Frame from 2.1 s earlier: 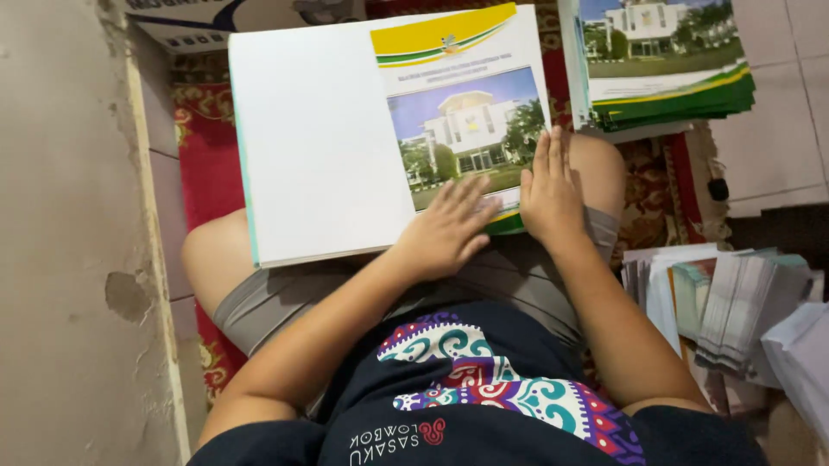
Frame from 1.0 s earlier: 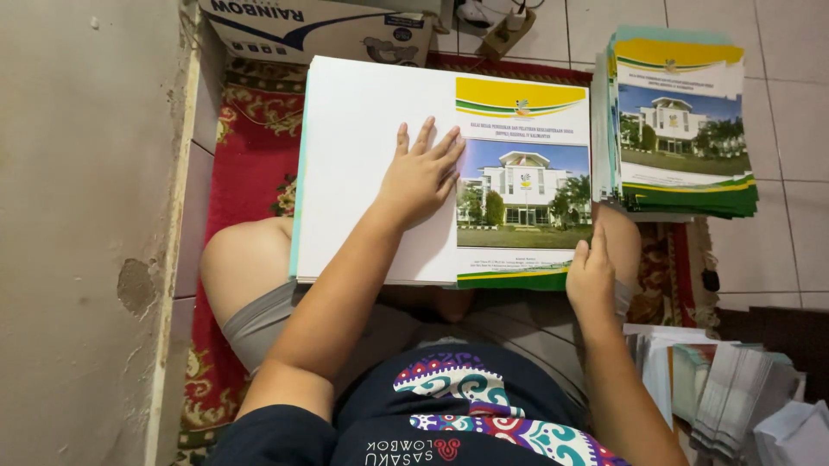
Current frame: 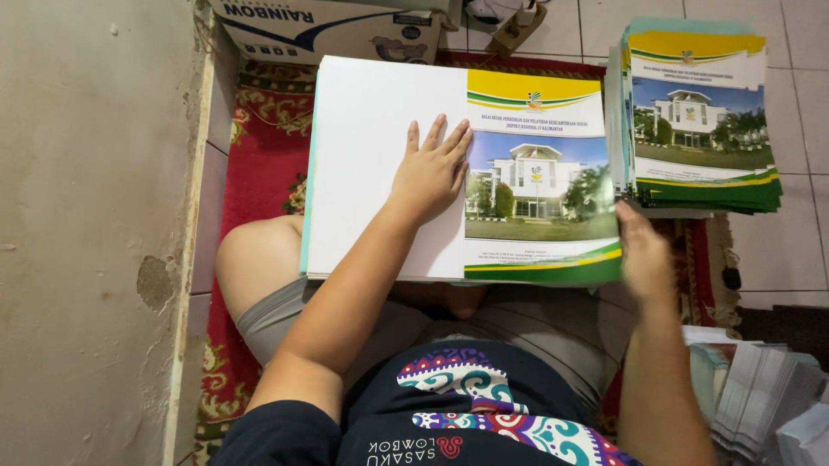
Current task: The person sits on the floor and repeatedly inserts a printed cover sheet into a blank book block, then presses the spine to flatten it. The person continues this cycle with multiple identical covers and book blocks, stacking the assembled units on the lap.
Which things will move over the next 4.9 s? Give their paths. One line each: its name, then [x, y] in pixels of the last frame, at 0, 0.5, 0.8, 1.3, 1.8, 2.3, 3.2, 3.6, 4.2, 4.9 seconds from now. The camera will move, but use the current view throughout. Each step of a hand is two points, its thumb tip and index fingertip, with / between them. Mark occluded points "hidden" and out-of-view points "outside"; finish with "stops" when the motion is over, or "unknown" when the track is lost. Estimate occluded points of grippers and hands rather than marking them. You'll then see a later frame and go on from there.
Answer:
printed folder cover with building photo: [539, 177] [506, 161] [469, 175] [467, 180] [460, 178] [465, 173] [465, 177] [465, 175] [467, 177] [472, 173]
left hand: [466, 166]/[472, 133] [460, 164]/[471, 131] [349, 119]/[360, 119] [469, 164]/[465, 115] [456, 151]/[455, 118] [457, 151]/[457, 114] [446, 151]/[450, 113] [486, 186]/[475, 147] [494, 64]/[477, 29] [452, 222]/[444, 183]
right hand: [635, 218]/[616, 208] [495, 190]/[489, 167] [457, 208]/[461, 177] [466, 203]/[466, 175] [469, 133]/[469, 101] [465, 182]/[468, 144] [474, 129]/[490, 99] [521, 175]/[545, 146] [526, 172]/[551, 142] [475, 207]/[474, 164]

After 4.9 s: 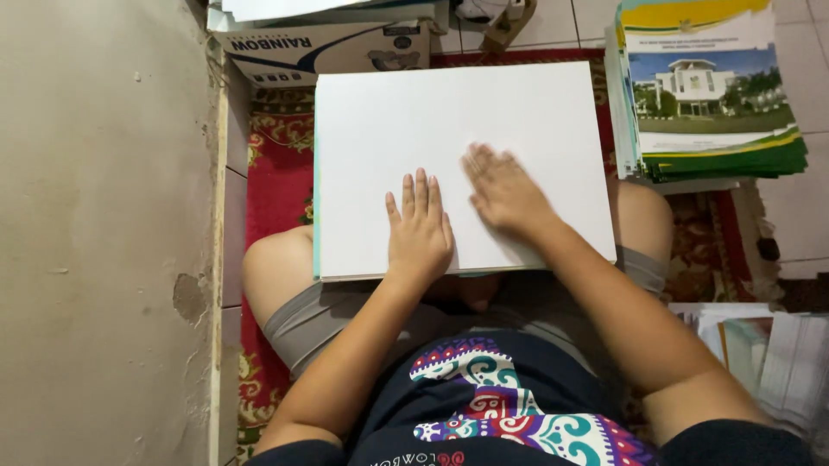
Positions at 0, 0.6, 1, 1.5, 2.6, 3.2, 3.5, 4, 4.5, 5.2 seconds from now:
left hand: [445, 217]/[434, 181] [440, 218]/[430, 183] [446, 219]/[438, 182] [478, 92]/[470, 61] [486, 134]/[484, 103] [466, 183]/[455, 146] [453, 231]/[442, 193] [449, 229]/[438, 190] [445, 226]/[435, 190] [467, 102]/[457, 71]
right hand: [468, 201]/[464, 160] [442, 112]/[448, 75] [510, 197]/[534, 159] [510, 199]/[535, 159] [509, 197]/[534, 158] [510, 196]/[536, 157] [471, 219]/[482, 174] [415, 108]/[431, 70] [459, 203]/[479, 164] [549, 228]/[581, 192]

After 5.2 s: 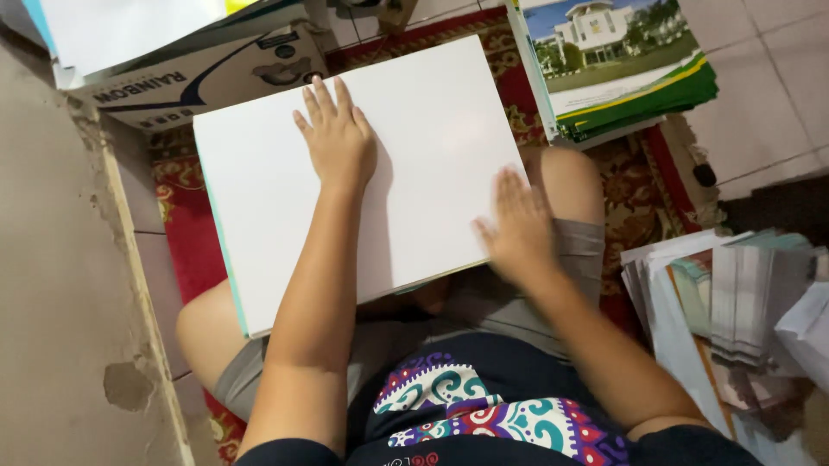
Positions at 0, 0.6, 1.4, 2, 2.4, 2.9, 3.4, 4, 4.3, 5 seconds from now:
printed folder cover with building photo: [363, 181] [363, 180] [327, 196] stops
printed folder cover with building photo: [606, 32] [608, 37] [450, 73] [401, 155] [411, 154] [414, 154] [418, 154] stops
left hand: [354, 111]/[335, 78] [351, 111]/[336, 79] [382, 118]/[408, 109] [317, 163]/[307, 135] [338, 162]/[317, 127] [341, 170]/[327, 135] [404, 188]/[393, 146] [364, 130]/[336, 104] stops
right hand: [476, 217]/[500, 173] [547, 127]/[568, 105] [476, 187]/[473, 184] [394, 241]/[385, 231] [368, 258]/[354, 214] [414, 195]/[410, 153] [421, 193]/[412, 157] [423, 192]/[413, 153] [396, 174]/[379, 141] [452, 27]/[388, 15]

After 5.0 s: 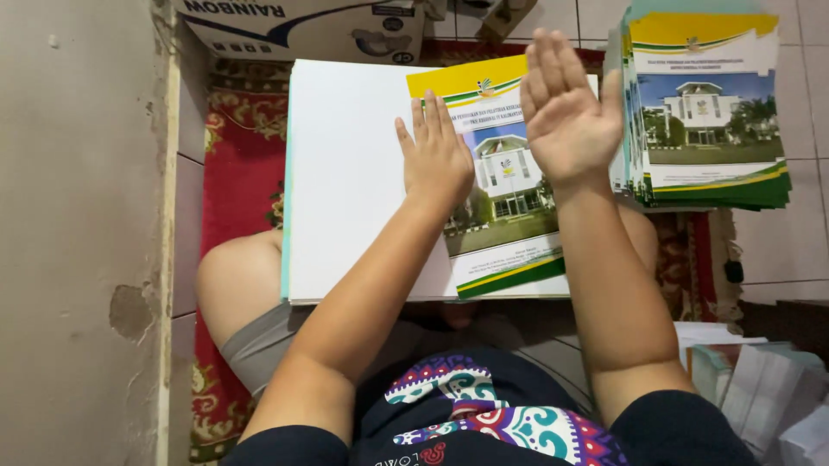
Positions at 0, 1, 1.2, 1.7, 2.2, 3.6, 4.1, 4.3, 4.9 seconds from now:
printed folder cover with building photo: [505, 175] [503, 171] [509, 175] [502, 177] [498, 176] [497, 179] [503, 181] [506, 181] [540, 195]
left hand: [461, 139]/[439, 101] [456, 140]/[435, 104] [457, 139]/[435, 102] [456, 139]/[438, 102] [456, 136]/[438, 100] [417, 49]/[393, 15] [503, 282]/[519, 245] [449, 231]/[435, 189] [466, 235]/[469, 190]
right hand: [612, 71]/[550, 37] [457, 105]/[448, 75] [564, 77]/[565, 54] [578, 138]/[604, 108] [595, 201]/[636, 165] [563, 218]/[594, 183] [567, 218]/[599, 185] [581, 239]/[610, 212] [622, 265]/[622, 239]

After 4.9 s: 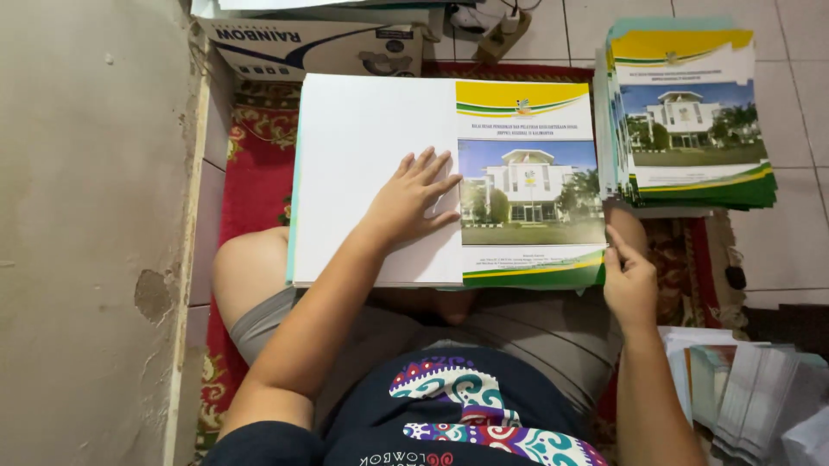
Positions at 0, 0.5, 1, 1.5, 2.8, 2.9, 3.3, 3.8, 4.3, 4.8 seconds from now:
printed folder cover with building photo: [528, 184] [519, 179] [517, 178] [516, 176] [444, 183] stops
left hand: [458, 218]/[460, 177] [459, 227]/[453, 165] [458, 230]/[453, 164] [456, 230]/[450, 165] [255, 150]/[307, 134] [274, 153]/[272, 133] [445, 139]/[446, 109] [432, 141]/[431, 108] [433, 147]/[432, 110] [427, 144]/[425, 107]
right hand: [611, 252]/[609, 227] [596, 248]/[596, 221] [589, 239]/[599, 222] [612, 222]/[594, 208] [438, 230]/[441, 192] [439, 229]/[440, 192] [444, 225]/[442, 190] [438, 107]/[441, 71] [446, 198]/[446, 158] [430, 82]/[443, 50]

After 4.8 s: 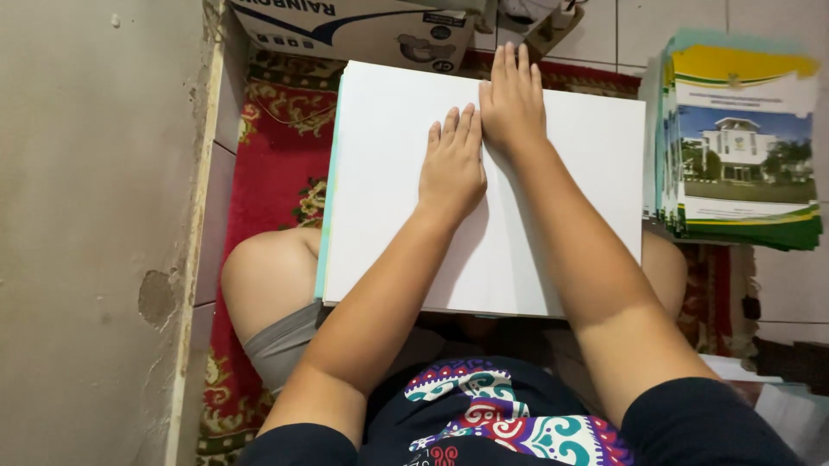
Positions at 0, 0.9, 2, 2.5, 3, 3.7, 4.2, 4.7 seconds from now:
printed folder cover with building photo: [486, 197] [488, 196] [486, 192] [490, 189] [485, 188] [413, 191] stops
printed folder cover with building photo: [746, 142] [746, 142] [746, 142] [746, 142] [756, 174] [593, 200] [537, 222] [535, 219]
left hand: [473, 153]/[476, 111] [512, 222]/[512, 183] [553, 172]/[550, 130] [559, 172]/[552, 128] [553, 171]/[548, 128] [505, 144]/[508, 110] [483, 163]/[486, 136] [501, 180]/[494, 139]
right hand: [485, 84]/[502, 48] [575, 190]/[617, 160] [576, 206]/[610, 174] [696, 267]/[701, 259] [688, 232]/[697, 225] [615, 331]/[634, 278] [583, 273]/[587, 250] [581, 246]/[611, 212]

